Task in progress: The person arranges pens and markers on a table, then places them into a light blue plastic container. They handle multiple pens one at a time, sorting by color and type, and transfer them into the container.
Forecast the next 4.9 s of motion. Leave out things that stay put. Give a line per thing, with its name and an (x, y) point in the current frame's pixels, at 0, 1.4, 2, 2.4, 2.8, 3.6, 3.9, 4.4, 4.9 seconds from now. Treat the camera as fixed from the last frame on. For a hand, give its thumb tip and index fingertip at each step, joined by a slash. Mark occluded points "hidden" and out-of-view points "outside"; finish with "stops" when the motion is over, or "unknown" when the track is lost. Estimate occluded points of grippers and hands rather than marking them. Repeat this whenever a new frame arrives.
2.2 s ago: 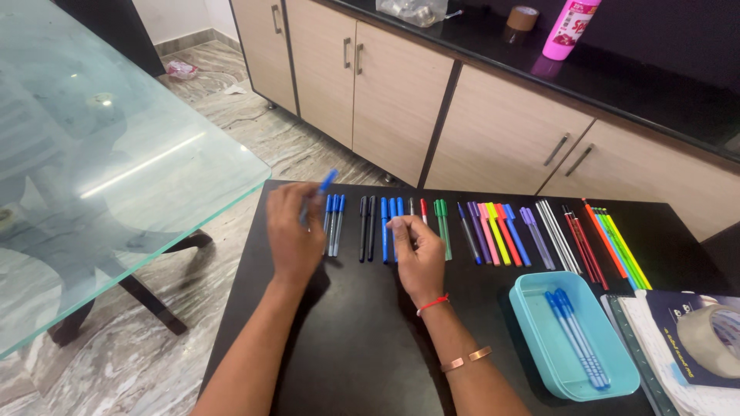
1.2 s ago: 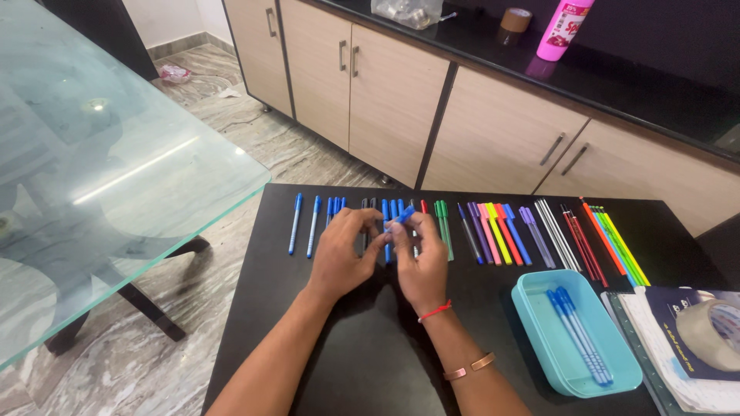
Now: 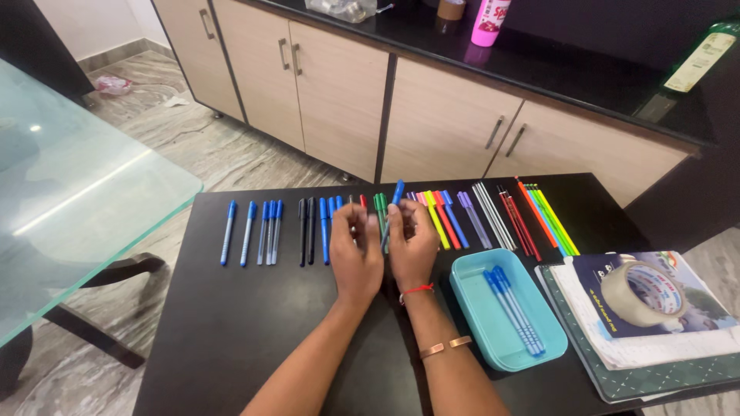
blue capped pen with striped barrel: (392, 215) (504, 301) (509, 306) stops
blue capped pen with striped barrel: (228, 232) (228, 232) (228, 232) (228, 232) (228, 232) (221, 228) (219, 228) (222, 230) (243, 204)
left hand: (374, 214)/(365, 208) (376, 228)/(372, 219) (376, 228)/(372, 220) (378, 222)/(370, 216) (368, 218)/(363, 209) (240, 222)/(223, 216) (237, 219)/(224, 217) (229, 222)/(215, 214) (249, 202)/(244, 190)
right hand: (392, 207)/(397, 204) (489, 296)/(490, 283) (460, 259)/(464, 250) (373, 204)/(369, 206) (387, 203)/(376, 205) (364, 206)/(355, 210) (361, 207)/(352, 211) (357, 209)/(349, 212) (346, 212)/(341, 212)

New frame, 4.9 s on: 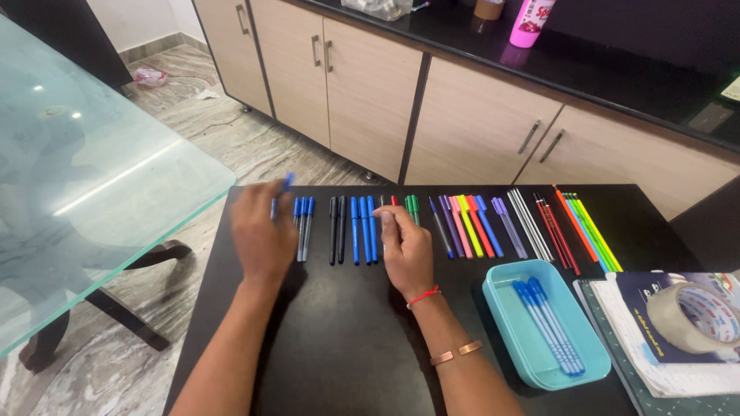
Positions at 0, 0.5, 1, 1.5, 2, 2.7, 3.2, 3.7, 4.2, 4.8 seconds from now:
blue capped pen with striped barrel: (279, 201) (350, 226) (394, 217) (425, 251) (428, 260) (572, 290) (530, 326) (532, 331) (533, 330) (518, 338)
left hand: (284, 199)/(281, 187) (351, 224)/(349, 214) (372, 243)/(361, 218) (369, 240)/(361, 219) (397, 240)/(388, 232) (411, 247)/(404, 244) (417, 246)/(411, 243) stops
right hand: (380, 214)/(374, 214) (355, 238)/(358, 225) (388, 221)/(397, 210) (419, 253)/(426, 242) (421, 256)/(429, 248) (548, 292)/(559, 280) (519, 334)/(515, 315) (531, 326)/(530, 312) (532, 324)/(530, 310) (540, 325)/(544, 307)

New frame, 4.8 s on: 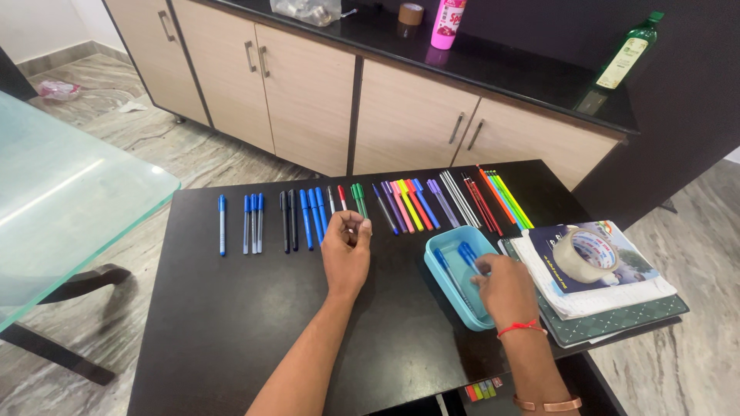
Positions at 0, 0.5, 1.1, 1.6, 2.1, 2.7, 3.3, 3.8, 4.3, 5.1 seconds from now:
blue capped pen with striped barrel: (473, 257) (469, 268) (466, 277) (459, 276) hidden hidden (472, 287) stops
blue capped pen with striped barrel: (222, 225) (222, 225) (222, 225) (222, 225) (222, 225) (222, 225) (222, 225) (222, 225) (226, 219) (323, 211)
left hand: (367, 221)/(362, 221) (366, 222)/(361, 222) (366, 222)/(361, 222) (366, 221)/(361, 223) (367, 222)/(361, 223) (368, 222)/(362, 222) (353, 216)/(347, 217) (347, 209)/(340, 207) (237, 213)/(213, 198) (315, 222)/(310, 214)
right hand: (476, 278)/(478, 263) (468, 266)/(465, 256) (471, 271)/(465, 258) (454, 284)/(457, 265) (453, 268)/(441, 251) (463, 261)/(442, 246) (370, 211)/(360, 212) (367, 216)/(355, 216) (362, 214)/(348, 215) (320, 217)/(322, 215)

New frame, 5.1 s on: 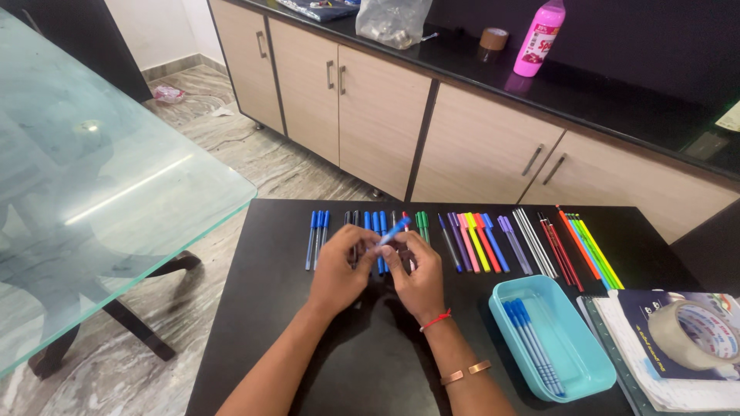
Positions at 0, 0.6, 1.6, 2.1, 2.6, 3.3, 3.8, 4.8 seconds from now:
blue capped pen with striped barrel: (386, 238) (436, 262) (468, 279) (573, 308) (547, 339) stops
left hand: (377, 248)/(373, 240) (387, 249)/(381, 244) (445, 265)/(441, 266) (447, 264)/(441, 268) (444, 263)/(439, 267) (408, 247)/(412, 246) (421, 251)/(417, 249) (324, 238)/(302, 217)
right hand: (383, 245)/(385, 242) (424, 259)/(424, 252) (462, 274)/(464, 264) (562, 306)/(586, 289) (546, 325)/(540, 314) (435, 227)/(431, 236) (431, 228)/(425, 234) (421, 227)/(413, 240)

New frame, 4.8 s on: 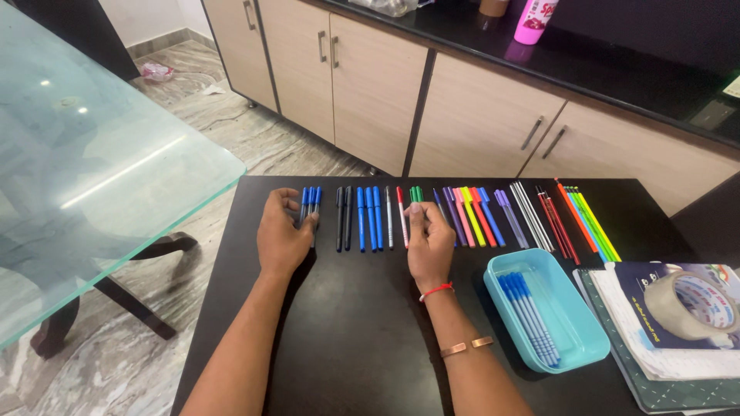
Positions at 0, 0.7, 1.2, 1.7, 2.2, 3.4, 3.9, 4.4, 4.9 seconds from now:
clear pen with blue cap: (303, 213) (300, 217) (302, 216) (300, 216) (285, 215) (367, 225) (387, 220) (401, 250) (426, 274)
left hand: (315, 217)/(293, 195) (314, 218)/(296, 199) (312, 217)/(296, 199) (307, 216)/(293, 198) (288, 214)/(279, 200) (369, 229)/(362, 220) (370, 227)/(365, 221) (369, 230)/(363, 224) (405, 241)/(399, 235)
right hand: (414, 204)/(407, 217) (413, 206)/(405, 218) (415, 207)/(407, 218) (414, 206)/(406, 217) (415, 205)/(407, 218) (367, 238)/(373, 217) (378, 236)/(385, 219) (392, 260)/(392, 248) (419, 281)/(417, 268)

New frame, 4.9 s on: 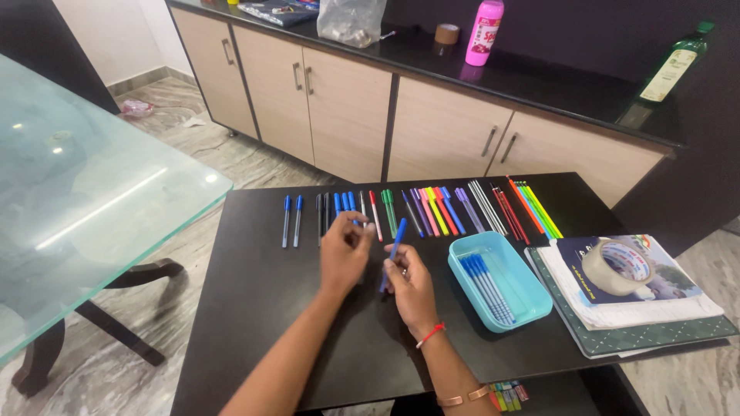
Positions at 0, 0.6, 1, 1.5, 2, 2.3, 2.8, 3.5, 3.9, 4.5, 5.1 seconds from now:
clear pen with blue cap: (392, 254) (426, 261) (517, 251) (495, 282) stops
clear pen with blue cap: (286, 221) (286, 221) (286, 221) (286, 221) (286, 221) (286, 221) (286, 221) (286, 221) (280, 212) (264, 212) (293, 193)
left hand: (372, 227)/(367, 223) (407, 235)/(406, 235) (403, 234)/(402, 235) (404, 232)/(403, 234) (406, 234)/(406, 235) (388, 220)/(387, 223) (366, 209)/(365, 215) (275, 199)/(263, 195) (289, 216)/(270, 203) (271, 217)/(267, 206) (294, 201)/(295, 196)
right hand: (386, 262)/(384, 251) (420, 263)/(419, 250) (516, 270)/(520, 254) (509, 290)/(501, 274) (489, 264)/(485, 254) (403, 221)/(403, 219) (367, 205)/(369, 211) (364, 202)/(366, 205) (362, 202)/(363, 204) (362, 202)/(362, 205) (345, 212)/(345, 215)

